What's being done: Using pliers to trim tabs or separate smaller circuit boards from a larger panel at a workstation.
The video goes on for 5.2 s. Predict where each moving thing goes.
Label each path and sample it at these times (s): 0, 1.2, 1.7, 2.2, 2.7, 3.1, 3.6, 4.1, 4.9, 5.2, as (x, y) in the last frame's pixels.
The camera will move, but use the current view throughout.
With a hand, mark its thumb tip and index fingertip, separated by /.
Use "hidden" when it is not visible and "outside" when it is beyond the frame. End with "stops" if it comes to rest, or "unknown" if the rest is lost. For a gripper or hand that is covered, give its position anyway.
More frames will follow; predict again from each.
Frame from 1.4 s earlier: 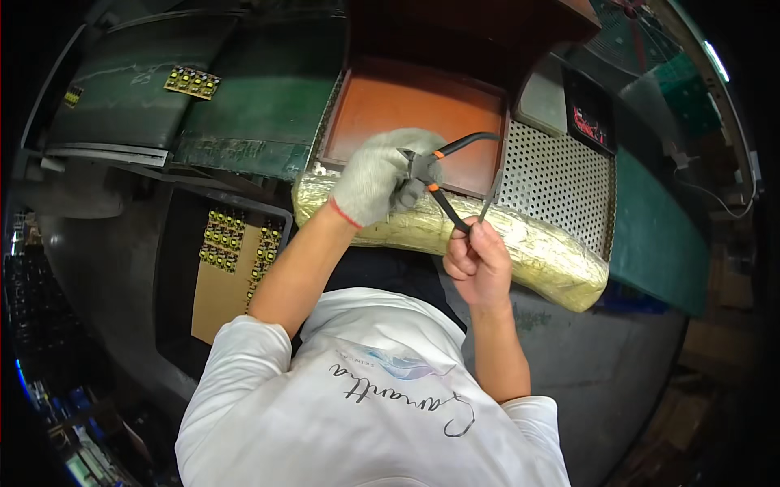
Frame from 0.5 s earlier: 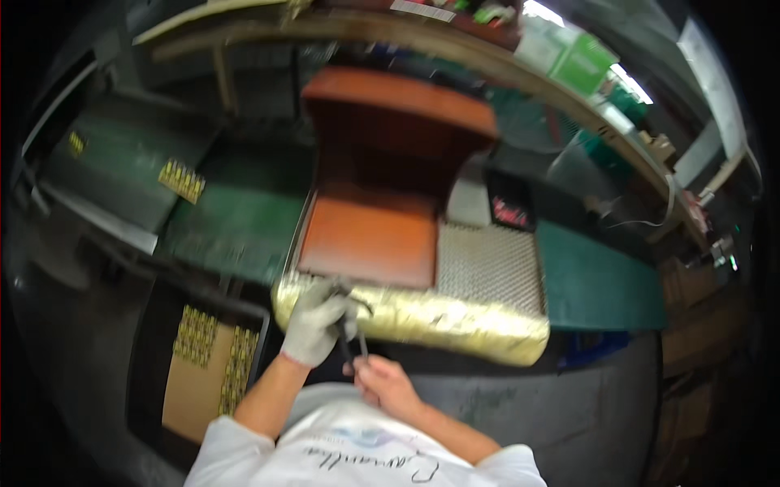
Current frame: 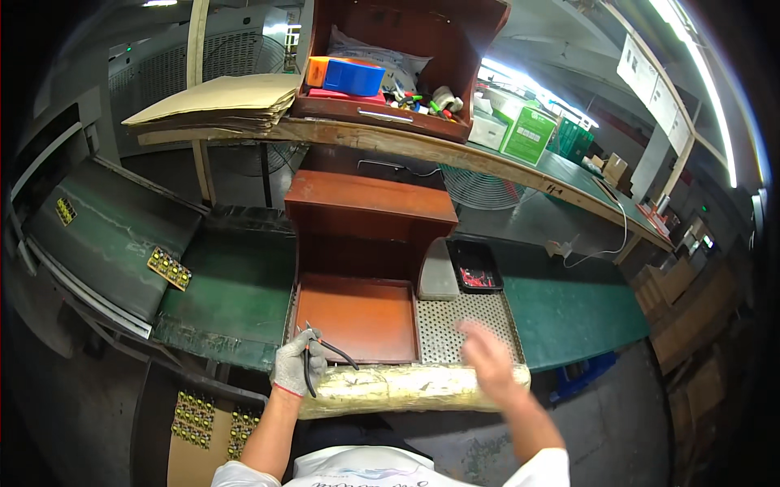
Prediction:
black and orange cutting pliers: (316, 347) (295, 354) (313, 353) (316, 317) (337, 307) (344, 314) (376, 350) (389, 348) (382, 385) (379, 386)
circuit board panel with yellow components: (169, 268) (169, 268) (169, 268) (169, 268) (197, 272) (324, 343) (375, 390) (366, 378) (328, 362) (329, 363)
left hand: (304, 333)/(314, 336) (282, 343)/(292, 334) (284, 343)/(281, 328) (175, 286)/(177, 283) (195, 290)/(198, 283) (312, 358)/(325, 349) (358, 406)/(362, 395) (377, 387)/(374, 361) (308, 355)/(327, 347) (308, 357)/(329, 350)
right hand: (467, 343)/(457, 326) (309, 390)/(315, 348) (307, 378)/(306, 372) (319, 329)/(311, 325) (332, 318)/(324, 316) (350, 319)/(326, 321) (385, 361)/(363, 361) (374, 363)/(375, 357) (392, 392)/(391, 380) (391, 394)/(390, 382)

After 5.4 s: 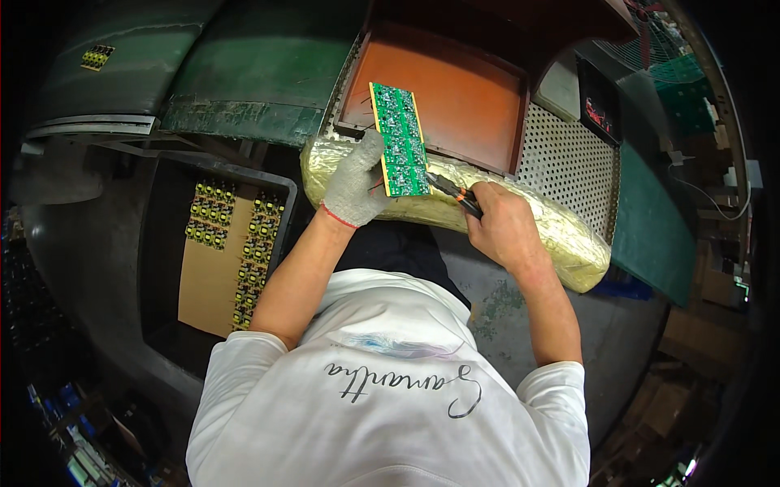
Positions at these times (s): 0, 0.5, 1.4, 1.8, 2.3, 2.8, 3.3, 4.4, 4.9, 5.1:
black and orange cutting pliers: (461, 195) (460, 192) (458, 185) (457, 184) (453, 166) (454, 167) (454, 168) (454, 165) (454, 151) (455, 149)
left hand: (370, 128)/(404, 125) (384, 140)/(409, 130) (373, 130)/(405, 126) (364, 132)/(404, 124) (365, 133)/(403, 126) unknown
right hand: (472, 213)/(477, 197) (474, 211)/(480, 199) (474, 207)/(474, 181) (473, 205)/(473, 183) (467, 185)/(472, 169) (470, 186)/(473, 168) (468, 187)/(471, 169) (467, 184)/(468, 161) (467, 167)/(468, 150) (469, 168)/(471, 149)

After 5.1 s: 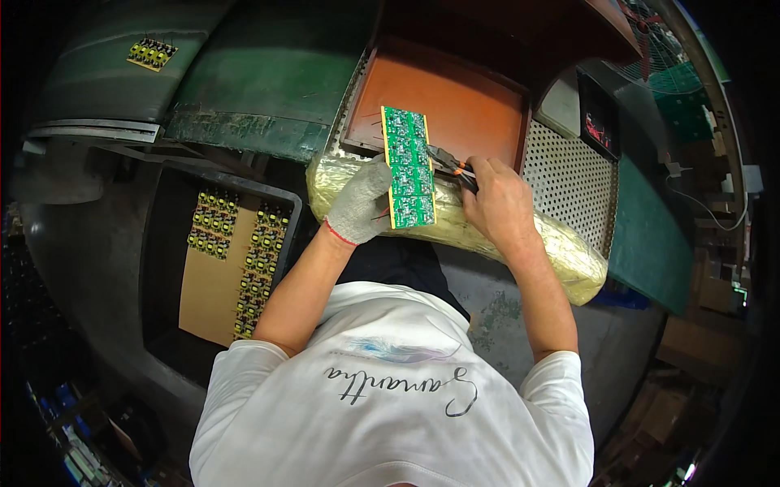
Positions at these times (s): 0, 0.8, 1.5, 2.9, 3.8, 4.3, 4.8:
black and orange cutting pliers: (458, 168) (457, 169) (460, 155) (462, 147) (496, 128) (500, 131) (504, 121)
circuit board panel with yellow components: (408, 168) (411, 170) (410, 171) (409, 173) (193, 273) (206, 267) (203, 260)
left hand: (389, 164)/(419, 148) (397, 172)/(421, 151) (385, 169)/(421, 153) (386, 174)/(420, 162) (197, 259)/(192, 270) (209, 256)/(200, 271) (185, 256)/(185, 254)
right hand: (471, 186)/(474, 168) (466, 188)/(471, 173) (469, 175)/(471, 156) (477, 161)/(478, 144) (491, 132)/(497, 122) (494, 136)/(501, 125) (492, 123)/(497, 115)

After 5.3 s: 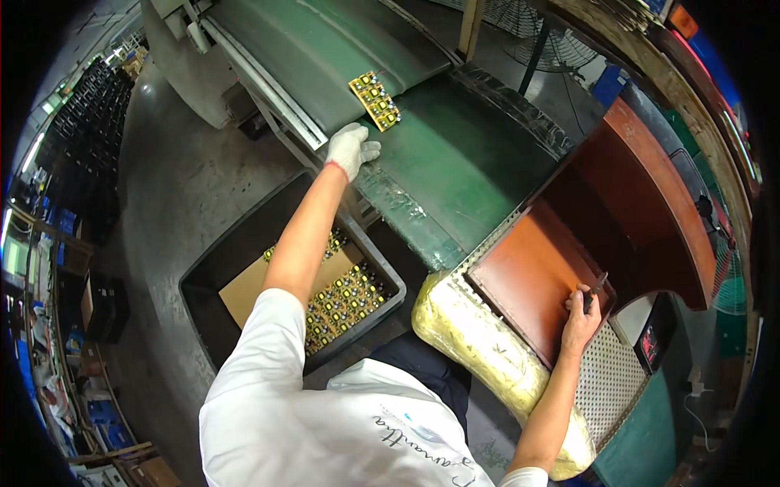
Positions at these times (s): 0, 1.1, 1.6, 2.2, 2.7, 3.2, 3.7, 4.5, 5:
black and orange cutting pliers: (592, 292) (568, 308) (570, 338) (559, 341) (522, 362) (520, 363) (520, 361) (529, 345) (539, 338)
circuit board panel with yellow components: (374, 101) (526, 333) (533, 370) (520, 325) (516, 320) (512, 318) (512, 321) (513, 319) (514, 326)
left hand: (362, 130)/(363, 126) (493, 330)/(515, 318) (501, 339)/(513, 322) (507, 307)/(525, 306) (496, 299)/(515, 299) (492, 303)/(513, 299) (501, 314)/(515, 295) (498, 311)/(512, 299) (501, 318)/(519, 302)
right hand: (578, 292)/(577, 288) (571, 314)/(554, 302) (555, 339)/(542, 328) (545, 351)/(557, 347) (523, 381)/(535, 366) (520, 383)/(531, 373) (520, 381)/(531, 369) (530, 362)/(539, 348) (539, 353)/(548, 341)

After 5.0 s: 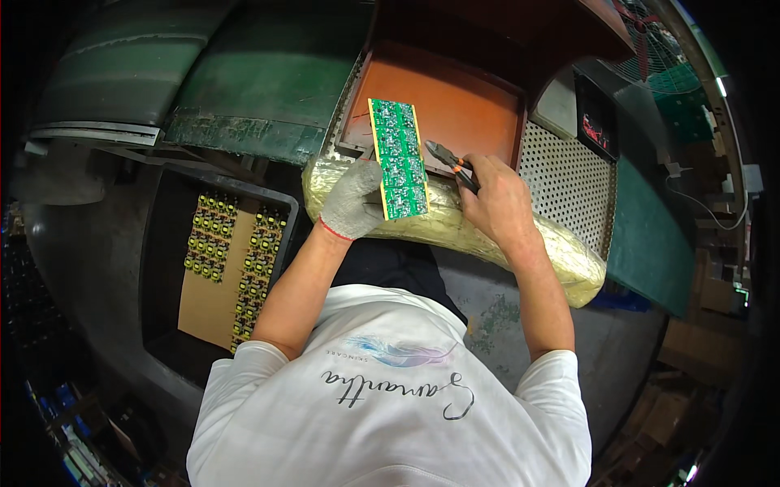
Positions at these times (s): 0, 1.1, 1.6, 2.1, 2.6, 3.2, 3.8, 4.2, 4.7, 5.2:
black and orange cutting pliers: (457, 167) (451, 161) (457, 144) (450, 140) (451, 136) (454, 138) (465, 168) (449, 170) (489, 154) (494, 152)
circuit board panel with yellow components: (399, 159) (401, 161) (400, 162) (406, 165) (403, 165) (406, 165) (396, 152) (390, 150) (171, 225) (199, 295)
left hand: (388, 164)/(404, 139) (391, 173)/(408, 141) (389, 171)/(406, 141) (395, 174)/(412, 144) (387, 173)/(408, 143) (393, 173)/(415, 145) (367, 149)/(396, 140) (373, 147)/(403, 142) (159, 237)/(170, 212) (204, 288)/(196, 294)
right hand: (467, 182)/(469, 164) (466, 177)/(466, 163) (465, 159)/(468, 148) (463, 158)/(470, 148) (466, 151)/(470, 140) (467, 154)/(470, 143) (471, 177)/(472, 162) (460, 181)/(459, 163) (481, 164)/(489, 154) (484, 160)/(492, 151)

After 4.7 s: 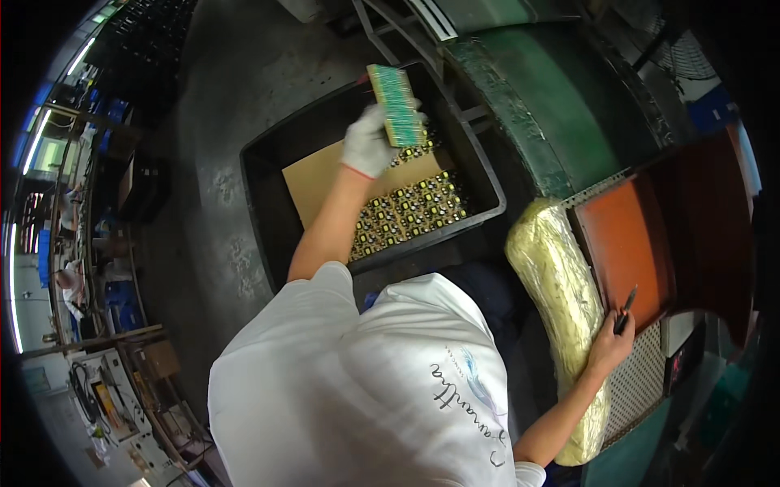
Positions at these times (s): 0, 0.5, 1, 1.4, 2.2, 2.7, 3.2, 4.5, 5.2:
black and orange cutting pliers: (625, 312) (628, 313) (630, 315) (627, 311) (630, 317) (629, 314) (628, 313) (666, 290) (687, 319)
circuit board panel with yellow components: (397, 106) (324, 167) (335, 164) (330, 166) (341, 167) (338, 167) (335, 164) hidden hidden
left hand: (380, 102)/(405, 96) (336, 167)/(321, 164) (340, 164)/(325, 160) (317, 162)/(314, 164) (324, 167)/(327, 164) (339, 174)/(326, 161) (350, 185)/(333, 161) (608, 307)/(619, 284) (638, 231)/(647, 195)
right hand: (616, 312)/(625, 311) (619, 311)/(626, 310) (620, 311)/(627, 311) (618, 309)/(624, 309) (622, 313)/(629, 314) (620, 312)/(627, 313) (620, 309)/(628, 310) (660, 286)/(670, 285) (684, 309)/(692, 309)

